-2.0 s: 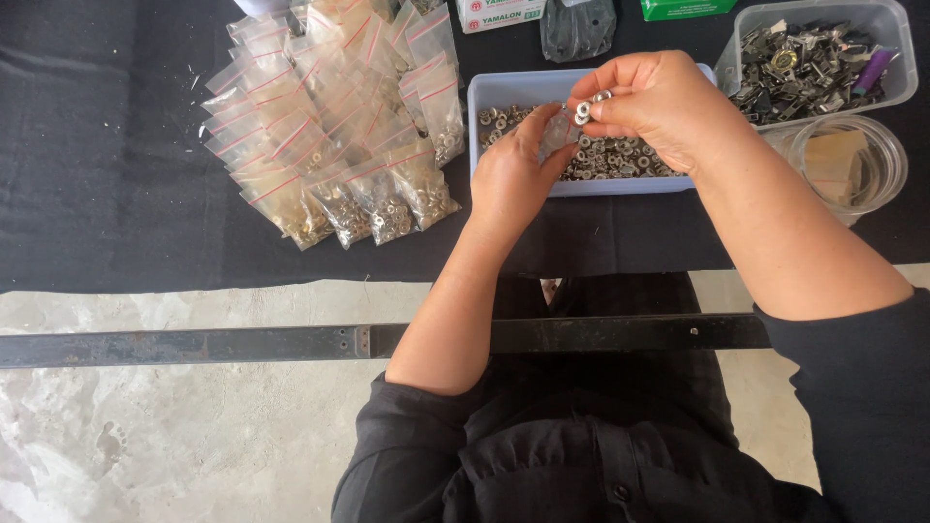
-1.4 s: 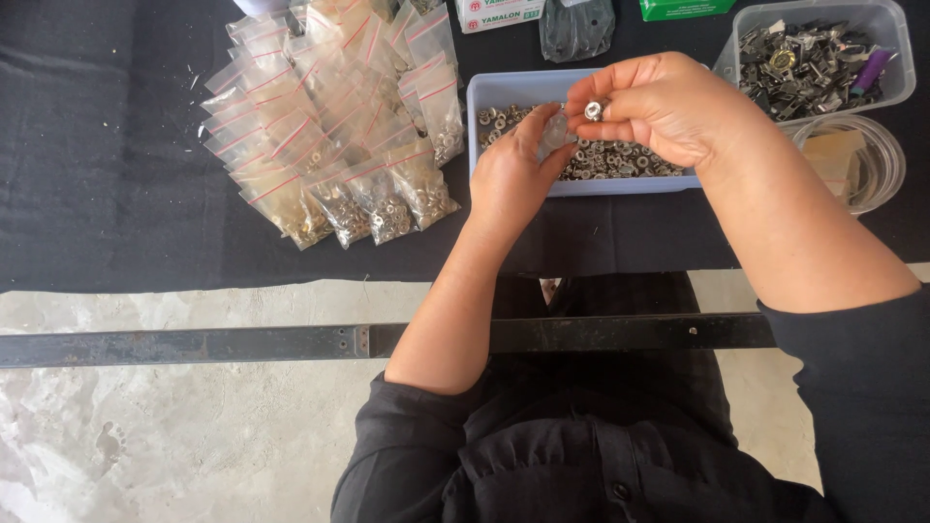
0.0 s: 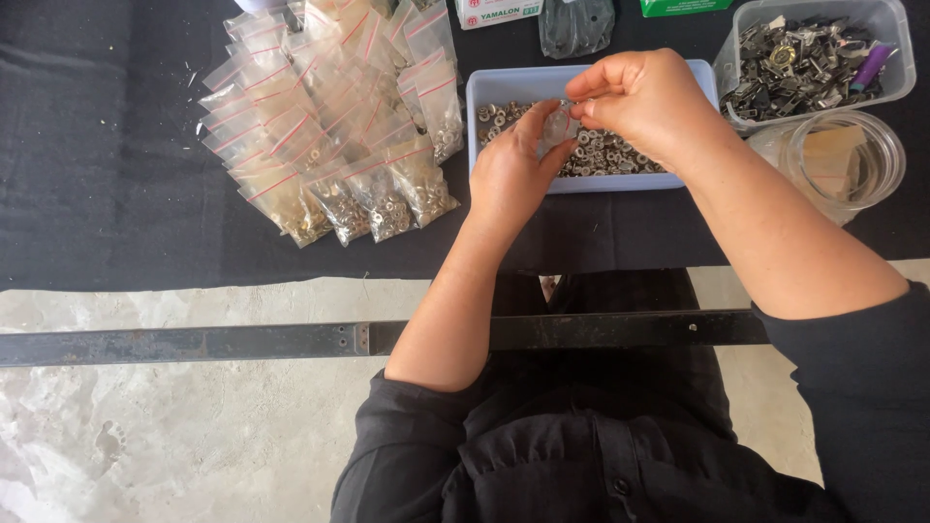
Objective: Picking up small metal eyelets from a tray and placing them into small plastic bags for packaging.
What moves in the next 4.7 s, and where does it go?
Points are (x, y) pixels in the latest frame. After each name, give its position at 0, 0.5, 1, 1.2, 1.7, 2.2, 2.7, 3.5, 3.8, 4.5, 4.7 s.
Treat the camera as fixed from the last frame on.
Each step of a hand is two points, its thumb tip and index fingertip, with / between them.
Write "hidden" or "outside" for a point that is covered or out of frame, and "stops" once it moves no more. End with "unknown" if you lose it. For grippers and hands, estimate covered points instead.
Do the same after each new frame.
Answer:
small clear zip bag: (557, 128) (556, 128) (531, 115) (531, 116) (535, 117) (542, 119) (556, 128) stops
bunch of metal eyelets: hidden hidden hidden hidden (597, 152) (609, 121) (616, 108) (592, 101) (598, 101) (585, 106) (580, 113)
left hand: (573, 143)/(554, 105) (573, 143)/(554, 105) (533, 114)/(520, 78) (533, 113)/(520, 79) (553, 123)/(536, 86) (564, 130)/(546, 91) (573, 145)/(558, 107) stops
right hand: (585, 112)/(567, 93) (590, 104)/(571, 96) (609, 172)/(609, 148) (608, 164)/(600, 154) (595, 163)/(589, 155) (615, 119)/(596, 106) (614, 107)/(599, 95) (588, 97)/(578, 95) (599, 101)/(579, 92) (587, 102)/(576, 93) (588, 105)/(575, 95)

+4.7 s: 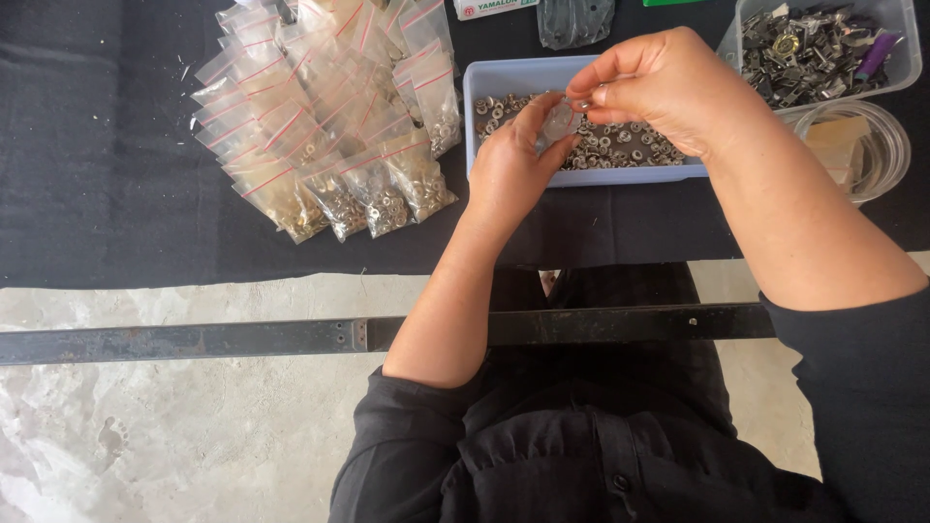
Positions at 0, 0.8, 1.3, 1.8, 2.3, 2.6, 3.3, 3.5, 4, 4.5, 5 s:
small clear zip bag: (558, 122) (556, 119) (554, 123) (564, 123) (581, 118) (591, 116) (621, 167) (613, 186) (542, 211) (436, 171) (433, 170)
left hand: (575, 139)/(557, 98) (573, 138)/(555, 97) (572, 134)/(553, 94) (567, 135)/(540, 53) (571, 144)/(573, 74) (585, 152)/(595, 112) (613, 157)/(628, 146) (605, 180)/(612, 180) (519, 196)/(527, 201) (432, 128)/(435, 115) (465, 92)/(444, 41)
right hand: (588, 97)/(574, 87) (600, 48)/(552, 51) (645, 49)/(533, 22) (594, 87)/(565, 56) (595, 95)/(605, 83) (614, 89)/(633, 84) (633, 161)/(627, 142) (614, 203)/(619, 168) (617, 216)/(615, 221) (697, 228)/(685, 227) (860, 147)/(857, 106)

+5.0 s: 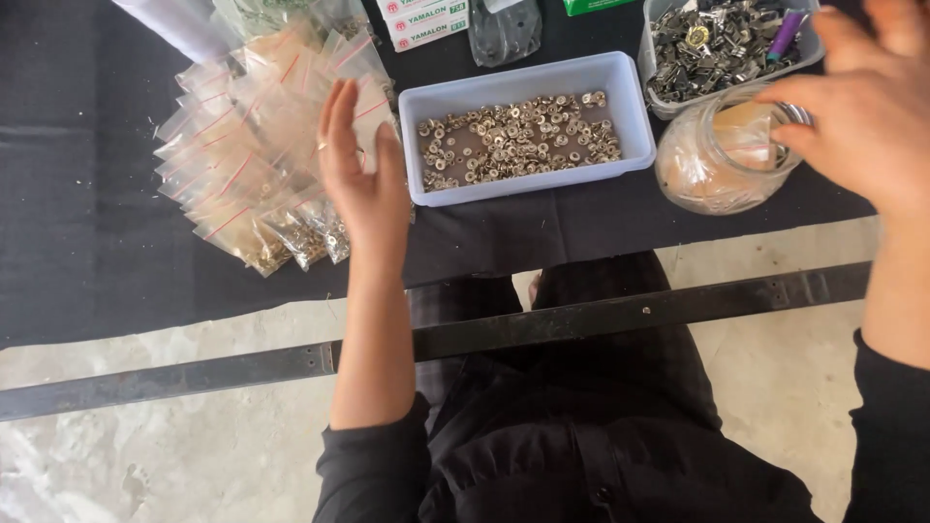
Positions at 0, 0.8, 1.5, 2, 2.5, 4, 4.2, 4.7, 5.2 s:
small clear zip bag: (747, 137) (486, 152) (506, 171) (520, 173) (541, 199) (427, 145) (429, 146) (442, 139) (444, 137)
left hand: (382, 127)/(353, 87) (425, 138)/(488, 113) (509, 157)/(509, 143) (528, 172)/(519, 162) (559, 202)/(552, 176) (430, 142)/(414, 103) (434, 143)/(414, 98) (462, 148)/(435, 101) (465, 147)/(434, 101)
right hand: (779, 129)/(768, 92) (504, 182)/(504, 185) (557, 160)/(558, 132) (534, 175)/(526, 165) (564, 206)/(558, 212) (499, 185)/(472, 157) (511, 181)/(495, 171) (557, 159)/(574, 132) (522, 142)/(529, 104)

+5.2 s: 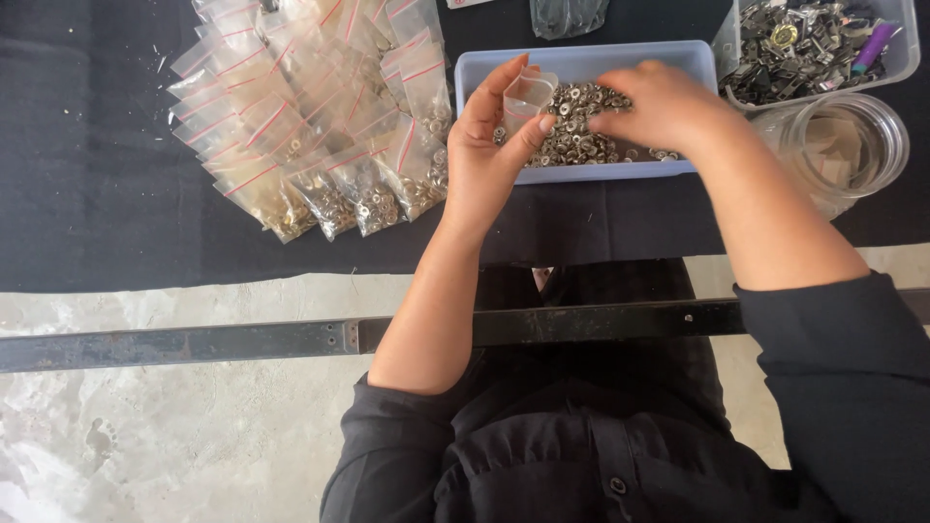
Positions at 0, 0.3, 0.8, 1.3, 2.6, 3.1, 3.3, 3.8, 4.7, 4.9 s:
small clear zip bag: (527, 105) (537, 111) (552, 123) stops
bunch of metal eyelets: hidden hidden (603, 114) (625, 96) (582, 104) (582, 101) (581, 96) (591, 86) (575, 104) (593, 90)
left hand: (550, 119)/(523, 61) (566, 129)/(537, 64) (568, 146)/(556, 84) (563, 146)/(553, 87) stops
right hand: (592, 121)/(599, 80) (579, 158)/(567, 128) (602, 120)/(601, 110) (625, 103)/(612, 82) (585, 106)/(566, 93) (585, 99)/(567, 88) (581, 100)/(562, 87) (584, 97)/(571, 85) stops

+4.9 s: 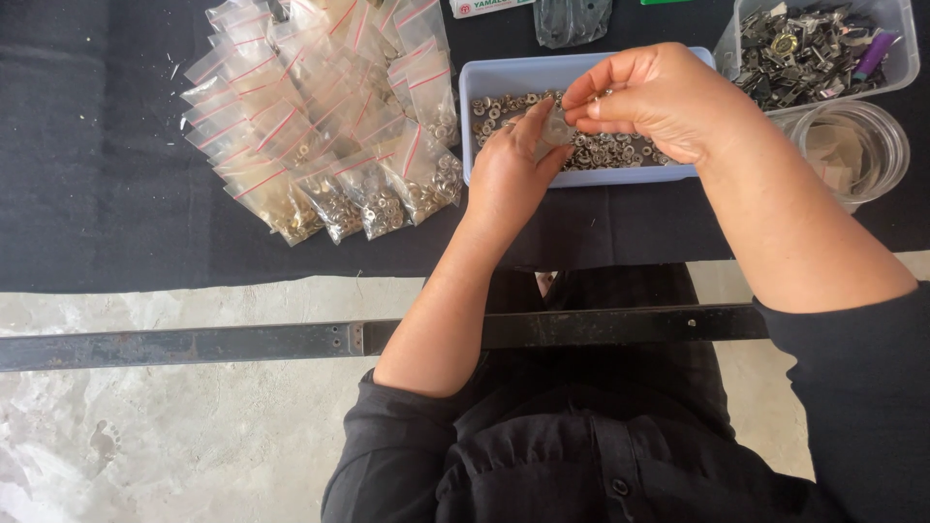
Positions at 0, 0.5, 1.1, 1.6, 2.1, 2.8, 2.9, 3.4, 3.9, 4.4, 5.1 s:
bunch of metal eyelets: hidden hidden hidden hidden hidden (610, 111) (615, 102) (576, 111) (581, 112) (572, 118) (600, 98)
right hand: (584, 113)/(571, 102) (582, 112)/(567, 104) (579, 116)/(557, 107) (578, 104)/(544, 97) (581, 168)/(556, 126) (612, 108)/(607, 103) (618, 102)/(613, 95) (575, 125)/(560, 104) (582, 114)/(577, 104) (574, 118)/(564, 111) (600, 87)/(580, 69)

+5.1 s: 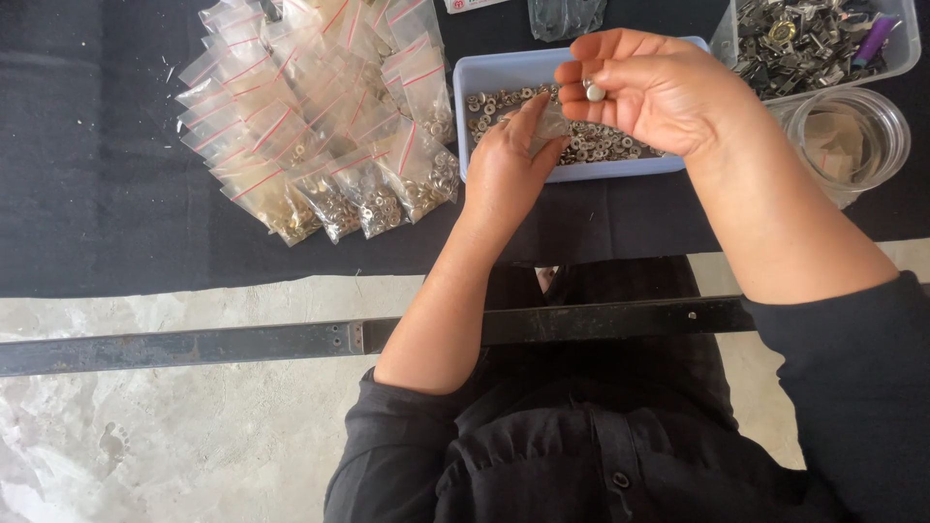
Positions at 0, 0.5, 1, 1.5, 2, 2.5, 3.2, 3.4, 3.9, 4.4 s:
small clear zip bag: (549, 123) (550, 123) (550, 122) (548, 125) (544, 115) (522, 114) (552, 121) stops
bunch of metal eyelets: (593, 90) (575, 100) (567, 97) hidden hidden hidden hidden hidden hidden hidden
bunch of metal eyelets: hidden hidden hidden hidden hidden (593, 143) (588, 97) (578, 105) (578, 102) hidden
left hand: (564, 140)/(543, 94) (563, 140)/(544, 94) (564, 139)/(542, 94) (561, 140)/(544, 100) (559, 130)/(538, 87) (510, 105)/(508, 62) (566, 141)/(550, 89) stops
right hand: (592, 79)/(572, 61) (584, 103)/(553, 94) (575, 90)/(547, 84) (592, 72)/(518, 54) (569, 80)/(552, 72) (596, 156)/(586, 148) (584, 92)/(582, 86) (574, 100)/(571, 95) (574, 104)/(564, 100) (583, 108)/(556, 99)

